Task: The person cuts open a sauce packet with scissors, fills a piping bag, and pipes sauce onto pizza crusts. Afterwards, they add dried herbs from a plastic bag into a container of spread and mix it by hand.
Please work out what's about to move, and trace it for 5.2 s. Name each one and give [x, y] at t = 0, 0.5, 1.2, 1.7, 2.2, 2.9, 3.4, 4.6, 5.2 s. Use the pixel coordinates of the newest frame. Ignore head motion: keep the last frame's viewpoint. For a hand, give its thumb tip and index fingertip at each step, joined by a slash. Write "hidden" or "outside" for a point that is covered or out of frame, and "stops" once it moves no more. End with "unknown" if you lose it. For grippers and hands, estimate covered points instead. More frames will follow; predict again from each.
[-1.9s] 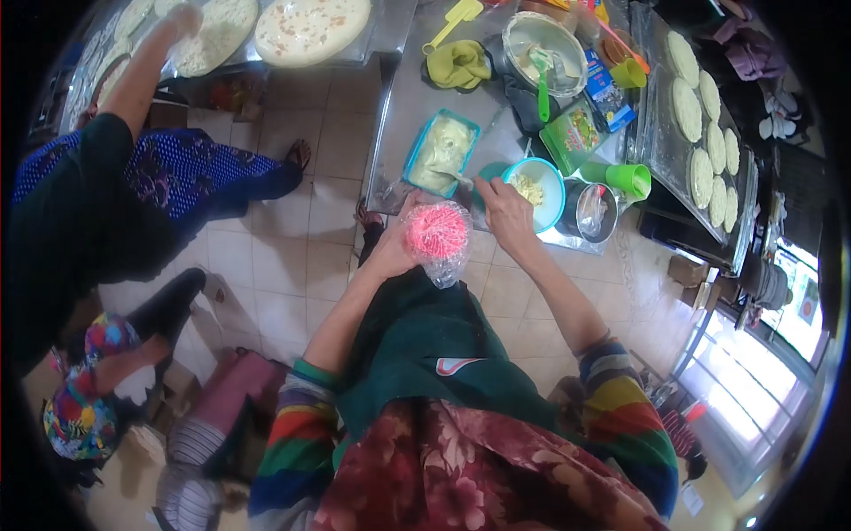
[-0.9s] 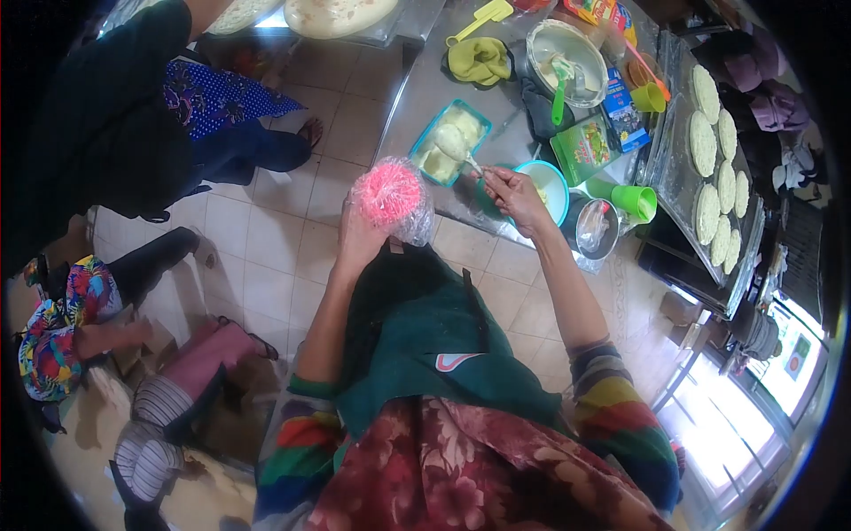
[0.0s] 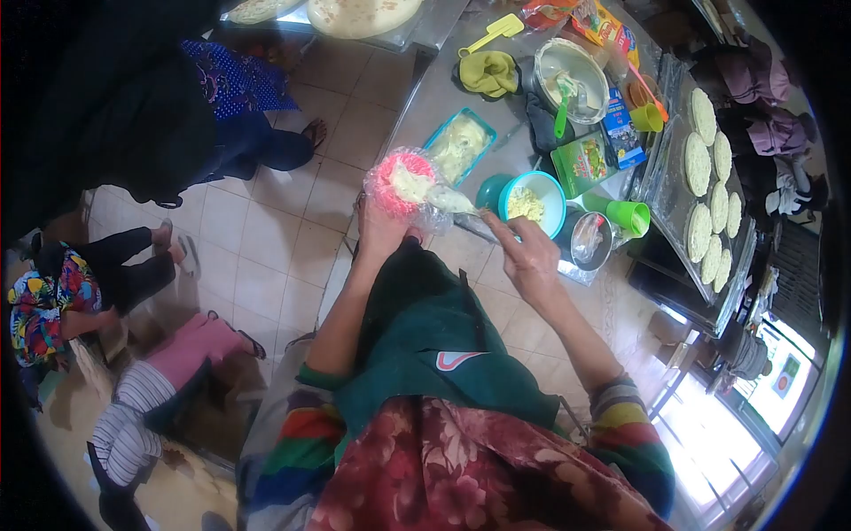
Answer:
pink plastic cup: [402, 183] [431, 215] [426, 208] [412, 184] [412, 177] [354, 160] [431, 111] [452, 98] [452, 98]
clear plastic piping bag: [408, 189] [434, 221] [431, 214] [417, 190] [418, 183] [365, 163] [439, 111] [469, 96] outside
metal spoon: [464, 206] [459, 155] [455, 168] [484, 164] [447, 196] [473, 153] [524, 136] [535, 114] hidden
left hand: [422, 199]/[408, 174] [436, 234]/[428, 184] [435, 225]/[431, 188] [427, 204]/[413, 169] [424, 200]/[418, 176] [376, 182]/[358, 158] [443, 127]/[440, 108] [449, 64]/[446, 65] outside
right hand: [511, 243]/[489, 214] [485, 170]/[480, 160] [476, 182]/[467, 182] [508, 182]/[496, 179] [486, 242]/[465, 209] [497, 177]/[486, 160] [548, 167]/[544, 147] [508, 118]/[506, 116] [637, 40]/[619, 29]

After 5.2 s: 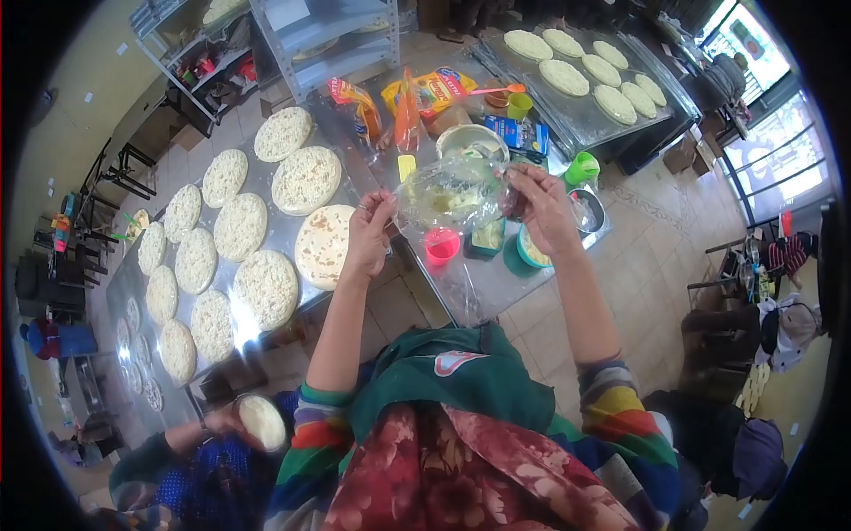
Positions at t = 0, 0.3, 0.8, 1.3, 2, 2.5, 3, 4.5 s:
clear plastic piping bag: [451, 195] [442, 199] [429, 182] [340, 170] [275, 143] [274, 176] [283, 179] [282, 176]
left hand: [390, 199]/[387, 196] [449, 251]/[440, 211] [433, 187]/[429, 159] [334, 184]/[337, 150] [265, 162]/[257, 142] [236, 174]/[250, 169] [253, 198]/[254, 186] [265, 203]/[268, 187]
right hand: [514, 173]/[500, 171] [498, 167]/[482, 169] [466, 214]/[460, 165] [322, 226]/[312, 203] [291, 187]/[292, 193] [278, 186]/[279, 199] [279, 193]/[285, 202] [293, 195]/[314, 204]

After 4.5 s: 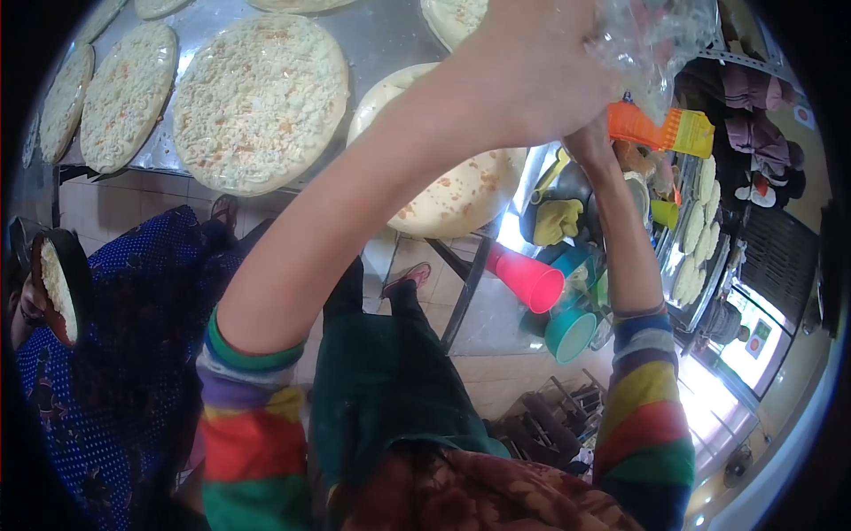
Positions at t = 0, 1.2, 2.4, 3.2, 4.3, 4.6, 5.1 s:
clear plastic piping bag: [645, 46] [614, 66] [568, 101] [299, 198] [310, 260] [483, 209] [434, 266]
left hand: [615, 41]/[660, 42] [582, 41]/[587, 33] [515, 125]/[516, 36] [167, 123]/[296, 22] [215, 159]/[273, 39] [397, 168]/[424, 118] [372, 193]/[399, 102]
right hand: [541, 43]/[527, 89] [526, 95]/[512, 101] [499, 132]/[479, 107] [314, 102]/[297, 92] [344, 148]/[329, 143] [436, 177]/[418, 158] [418, 193]/[393, 174]

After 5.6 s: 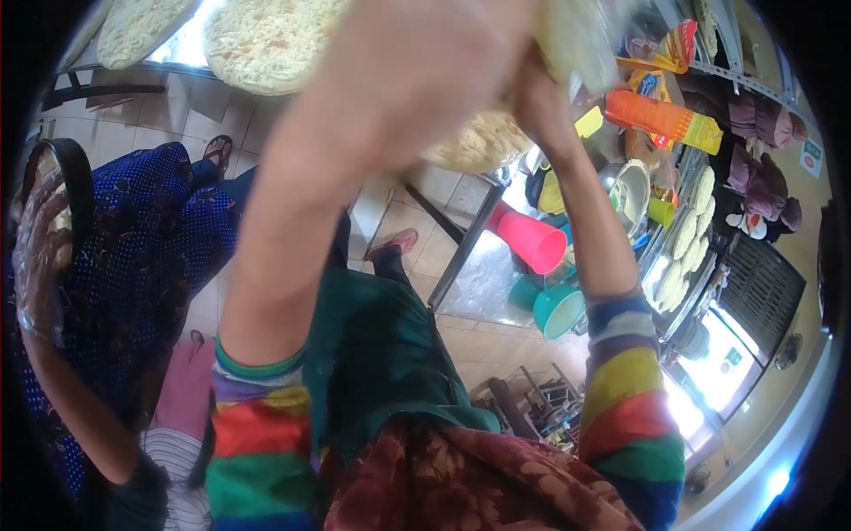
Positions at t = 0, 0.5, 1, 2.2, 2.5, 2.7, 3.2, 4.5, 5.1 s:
clear plastic piping bag: [578, 40] [587, 66] [722, 272] [583, 296] stops
metal spoon: hidden hidden hidden [583, 274] [583, 274] [583, 274] [573, 270] [544, 304] [547, 292]
teal rectangular container of spread: hidden hidden [566, 263] [566, 263] [566, 263] [566, 263] [561, 265] [533, 297] [534, 300]
round blue bowl of chopped pieces: [560, 311] [560, 311] [560, 311] [560, 311] [580, 328] [597, 325] [571, 299] stops
left hand: outside [524, 40]/outside [708, 307]/[741, 280] [517, 293]/[505, 260] [536, 298]/[526, 286] [547, 275]/[536, 269] [537, 275]/[532, 262] [513, 311]/[506, 303] [514, 312]/[506, 304]
right hand: [487, 40]/[470, 12] [525, 74]/[497, 53] [616, 244]/[620, 215] [608, 326]/[615, 319] [581, 315]/[588, 300] [599, 311]/[606, 301] [586, 305]/[593, 294] [562, 334]/[560, 322] [563, 317]/[566, 309]

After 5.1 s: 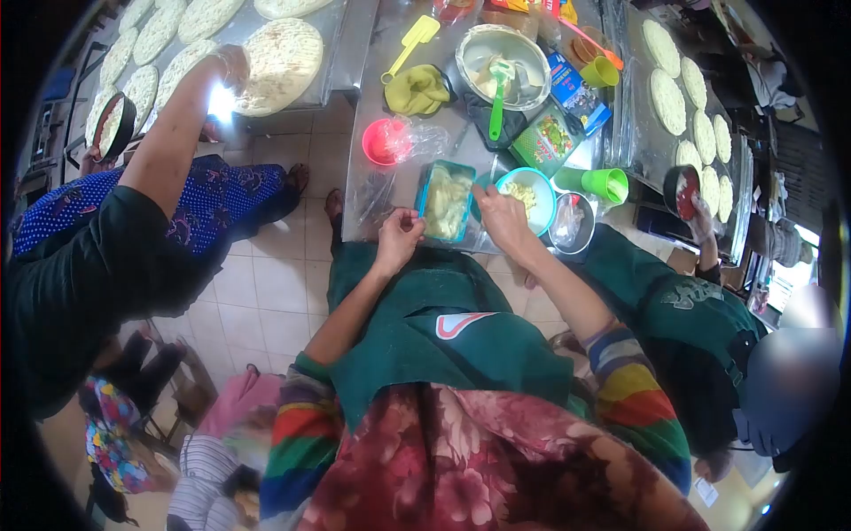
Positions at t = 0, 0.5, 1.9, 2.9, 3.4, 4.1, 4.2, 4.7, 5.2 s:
metal spoon: [464, 191] [454, 209] [465, 192] [459, 217] [461, 214] [461, 207] [461, 225] [458, 207] [462, 207]
right hand: [483, 206]/[479, 194] [478, 232]/[471, 219] [486, 224]/[479, 212] [483, 234]/[470, 220] [486, 234]/[482, 222] [482, 227]/[479, 219] [480, 240]/[478, 235] [480, 224]/[475, 214] [482, 220]/[474, 207]

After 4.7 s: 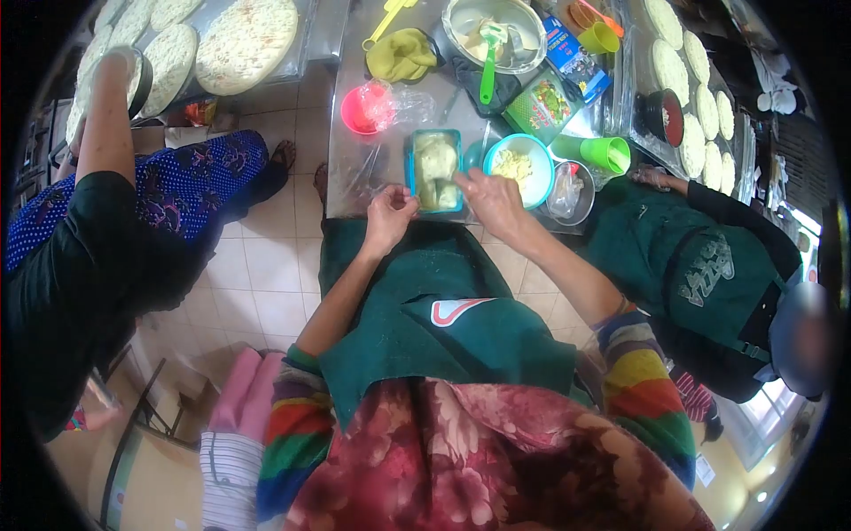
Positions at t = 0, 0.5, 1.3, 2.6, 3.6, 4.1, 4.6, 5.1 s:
metal spoon: [448, 177] [453, 177] [462, 184] [452, 170] [449, 147] [443, 206] [448, 187] [449, 193]
right hand: [472, 195]/[467, 185] [473, 191]/[464, 177] [488, 214]/[478, 191] [477, 194]/[466, 177] [470, 170]/[468, 163] [469, 222]/[462, 211] [471, 203]/[459, 193] [468, 204]/[466, 203]

